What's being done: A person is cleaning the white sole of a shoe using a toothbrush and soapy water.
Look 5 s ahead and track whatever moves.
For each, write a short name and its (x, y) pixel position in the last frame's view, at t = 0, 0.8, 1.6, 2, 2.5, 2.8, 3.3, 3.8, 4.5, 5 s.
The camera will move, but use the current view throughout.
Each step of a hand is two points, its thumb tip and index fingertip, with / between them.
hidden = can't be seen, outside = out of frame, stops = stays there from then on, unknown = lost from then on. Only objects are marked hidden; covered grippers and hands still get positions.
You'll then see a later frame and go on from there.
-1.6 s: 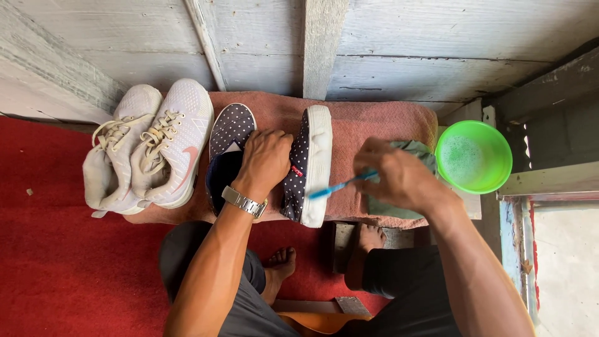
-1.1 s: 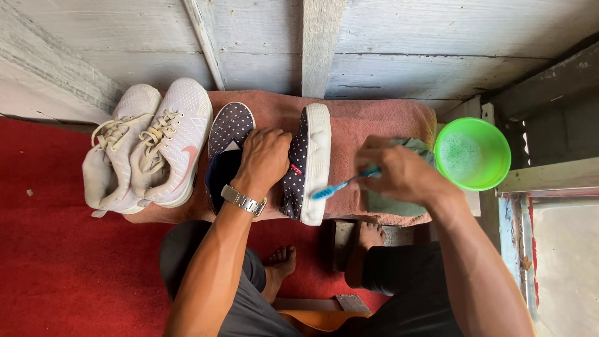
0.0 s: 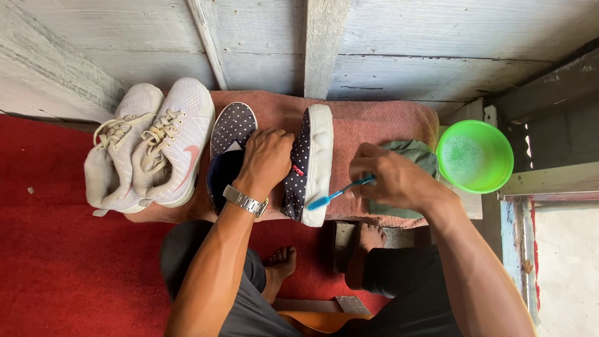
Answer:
blue toothbrush: (342, 192) (346, 151) (350, 138) (348, 150) (350, 128) (357, 120) (348, 123) (354, 103) (349, 113) (349, 102)
right hand: (352, 186)/(347, 179) (359, 158)/(359, 151) (363, 146)/(363, 140) (361, 151)/(361, 143) (360, 136)/(366, 134) (367, 125)/(370, 125) (360, 122)/(362, 120) (361, 106)/(369, 107) (357, 116)/(362, 116) (355, 103)/(364, 106)

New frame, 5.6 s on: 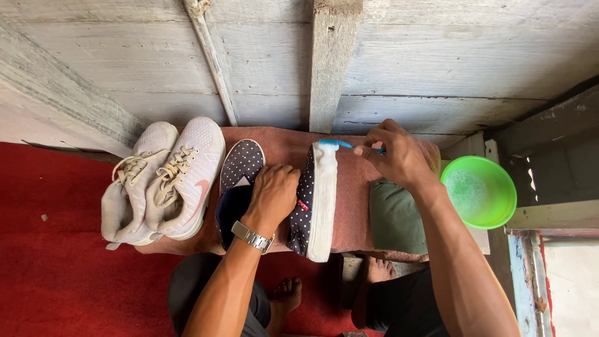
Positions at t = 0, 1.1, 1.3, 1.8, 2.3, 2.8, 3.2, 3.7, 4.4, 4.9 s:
blue toothbrush: (352, 146) (354, 162) (355, 160) (352, 171) (356, 165) (354, 175) (350, 179) (353, 171) (352, 172) (351, 179)
right hand: (358, 150)/(365, 151) (363, 163)/(367, 161) (363, 166)/(368, 163) (361, 173)/(366, 169) (367, 172)/(370, 168) (364, 176)/(368, 174) (360, 179)/(363, 175) (361, 173)/(367, 171) (362, 175)/(367, 173) (367, 182)/(364, 177)

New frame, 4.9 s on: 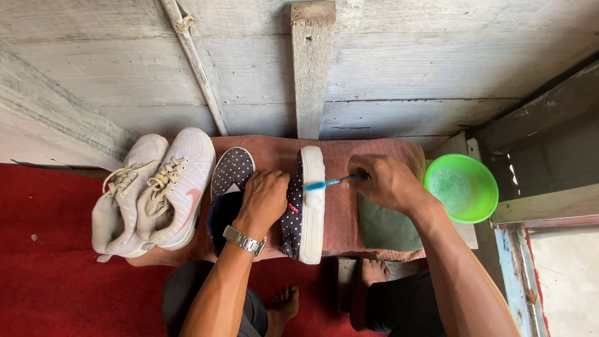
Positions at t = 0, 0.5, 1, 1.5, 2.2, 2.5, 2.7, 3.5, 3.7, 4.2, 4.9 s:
blue toothbrush: (338, 181) (342, 174) (340, 184) (344, 173) (339, 194) (337, 199) (339, 182) (337, 202) (341, 189) (340, 194) (341, 187)
right hand: (353, 183)/(350, 178) (354, 177)/(353, 174) (350, 184)/(351, 181) (355, 181)/(362, 176) (351, 196)/(354, 188) (352, 197)/(351, 190) (355, 192)/(354, 182) (351, 201)/(354, 196) (351, 196)/(358, 190) (352, 202)/(352, 197) (361, 186)/(362, 193)

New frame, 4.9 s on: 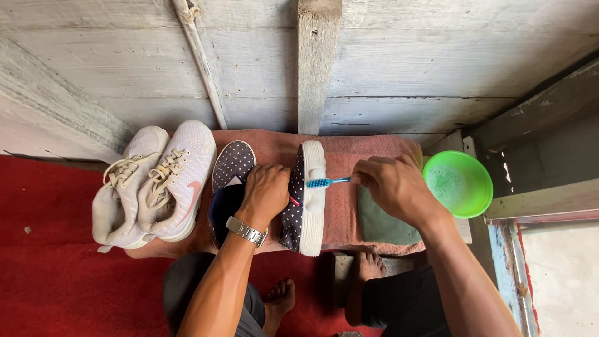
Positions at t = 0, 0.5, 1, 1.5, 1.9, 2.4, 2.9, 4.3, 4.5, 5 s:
blue toothbrush: (343, 180) (339, 190) (343, 191) (339, 198) (344, 188) (343, 198) (348, 186) (346, 189) (341, 201) (344, 195)
right hand: (362, 179)/(363, 186) (353, 188)/(352, 194) (356, 191)/(355, 193) (359, 191)/(350, 195) (359, 191)/(355, 193) (358, 193)/(355, 198) (363, 189)/(359, 190) (360, 189)/(354, 196) stops

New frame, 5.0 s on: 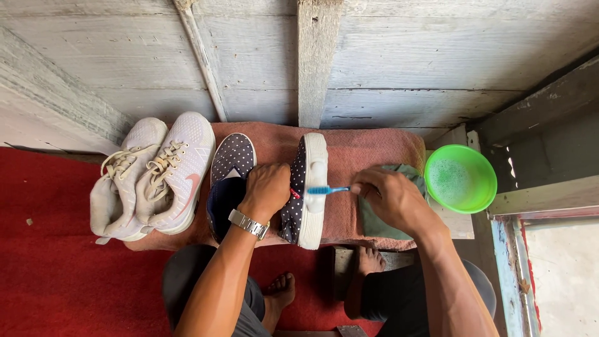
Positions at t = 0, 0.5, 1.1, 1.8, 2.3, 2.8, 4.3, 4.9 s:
blue toothbrush: (343, 189) (342, 192) (338, 203) (340, 200) (342, 201) (342, 200) (339, 205) (343, 197)

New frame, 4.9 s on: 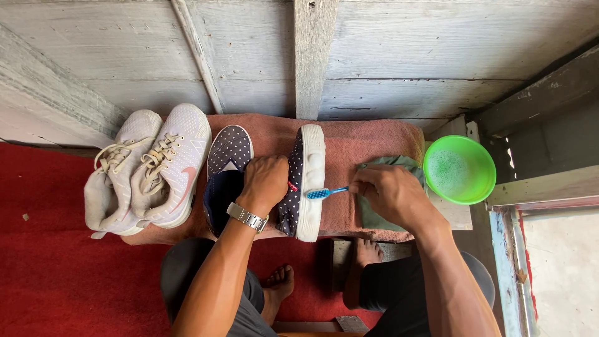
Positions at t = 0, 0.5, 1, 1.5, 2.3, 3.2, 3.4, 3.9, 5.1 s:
blue toothbrush: (342, 189) (333, 210) (340, 198) (331, 215) (336, 211) (335, 206) (343, 193) (337, 198) (347, 184)
right hand: (365, 188)/(349, 182) (356, 199)/(341, 199) (359, 195)/(351, 198) (352, 205)/(338, 203) (353, 204)/(346, 207) (351, 196)/(343, 194) (358, 186)/(351, 186) (357, 189)/(348, 188) (359, 180)/(357, 182)

